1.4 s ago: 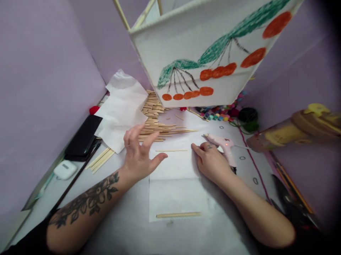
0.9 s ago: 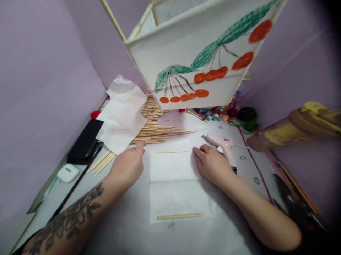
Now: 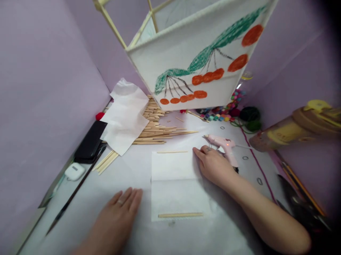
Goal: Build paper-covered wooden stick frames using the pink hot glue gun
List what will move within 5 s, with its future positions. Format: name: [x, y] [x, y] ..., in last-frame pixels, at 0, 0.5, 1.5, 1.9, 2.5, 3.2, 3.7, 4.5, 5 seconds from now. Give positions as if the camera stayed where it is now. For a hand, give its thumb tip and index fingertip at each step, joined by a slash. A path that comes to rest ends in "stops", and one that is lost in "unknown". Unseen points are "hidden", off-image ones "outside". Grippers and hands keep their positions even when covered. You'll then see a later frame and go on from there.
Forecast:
left hand: [122, 211]/[140, 196] [130, 171]/[138, 158] [157, 145]/[151, 141] [163, 154]/[155, 144] [168, 155]/[166, 155] [132, 135]/[133, 121] [143, 143]/[143, 142] [139, 140]/[136, 123] [138, 139]/[137, 123]
right hand: [202, 157]/[194, 149] [205, 161]/[196, 157] [198, 159]/[204, 163] [198, 156]/[197, 156] [195, 156]/[187, 142] [192, 158]/[185, 149] [191, 160]/[184, 151] stops

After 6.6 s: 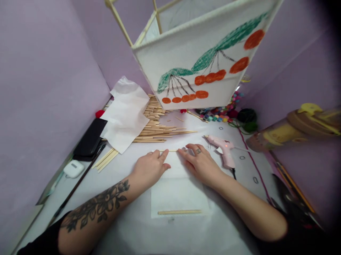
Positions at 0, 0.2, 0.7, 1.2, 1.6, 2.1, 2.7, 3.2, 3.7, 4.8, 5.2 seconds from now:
white paper sheet with two glued wooden sticks: [177, 178] [177, 178] [177, 178] [177, 178] [176, 177] [179, 187] [181, 217] [178, 216] [181, 201] [178, 193] [177, 190]
left hand: [167, 165]/[166, 150] [170, 166]/[166, 151] [172, 165]/[166, 149] [168, 160]/[165, 149] [172, 169]/[171, 158] [173, 189]/[171, 169] [176, 216]/[171, 200] [155, 180]/[154, 172] [161, 169]/[158, 162] [169, 171]/[163, 154] [170, 162]/[164, 151]
right hand: [186, 160]/[178, 150] [185, 160]/[178, 150] [184, 159]/[178, 148] [184, 159]/[178, 148] [183, 161]/[177, 155] [183, 174]/[179, 170] [190, 201]/[192, 203] [186, 178]/[185, 177] [186, 165]/[185, 163] [188, 163]/[183, 158] [185, 162]/[180, 159]

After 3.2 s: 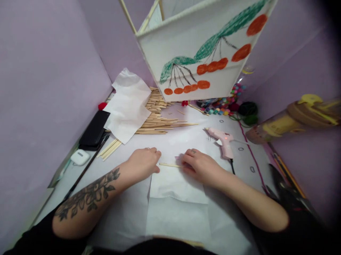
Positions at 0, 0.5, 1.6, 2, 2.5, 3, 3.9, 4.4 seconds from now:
white paper sheet with two glued wooden sticks: [177, 198] [180, 185] [177, 178] [177, 175] stops
left hand: [156, 168]/[155, 161] [162, 158]/[159, 152] [169, 159]/[164, 144] [170, 151]/[165, 141] [172, 153]/[169, 145] [176, 184]/[177, 147] [162, 142]/[157, 141] [164, 149]/[172, 146]
right hand: [185, 166]/[184, 166] [186, 155]/[185, 154] [187, 153]/[183, 148] [185, 151]/[180, 148] [182, 152]/[182, 153] stops

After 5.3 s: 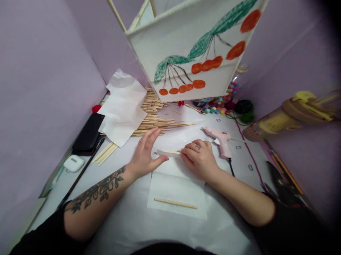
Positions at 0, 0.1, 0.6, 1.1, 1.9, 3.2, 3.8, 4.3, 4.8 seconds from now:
left hand: [168, 157]/[162, 130] [169, 158]/[168, 135] [171, 165]/[174, 145] [167, 154]/[167, 155] [167, 155]/[167, 157] [164, 152]/[164, 154] [164, 151]/[164, 154] [165, 154]/[165, 155] [167, 156]/[158, 132]
right hand: [182, 153]/[182, 154] [181, 153]/[182, 154] [181, 153]/[181, 155] [181, 154]/[179, 151] [179, 155]/[178, 141] [190, 146]/[189, 146] [189, 146]/[187, 140] [186, 150]/[183, 141] [185, 149]/[184, 151]

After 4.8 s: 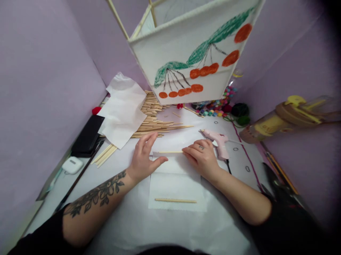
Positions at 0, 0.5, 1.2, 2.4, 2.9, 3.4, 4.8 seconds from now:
left hand: [167, 158]/[158, 134] [166, 156]/[168, 151] [165, 154]/[168, 153] [162, 154]/[166, 155] [164, 155]/[165, 154] [164, 158]/[169, 154] [163, 155]/[165, 139]

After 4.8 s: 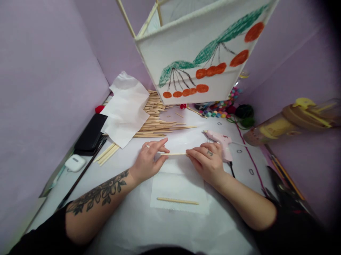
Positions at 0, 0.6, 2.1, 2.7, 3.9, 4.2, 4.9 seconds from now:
left hand: [166, 155]/[168, 139] [173, 166]/[166, 140] [171, 160]/[173, 159] [171, 161]/[173, 160] [150, 144]/[158, 130] [143, 132]/[159, 136] [152, 137]/[147, 144]
right hand: [189, 153]/[187, 153] [188, 154]/[187, 155] [183, 158]/[182, 159] [184, 157]/[180, 159] [187, 151]/[183, 148] [190, 151]/[185, 145] [186, 155]/[181, 150]

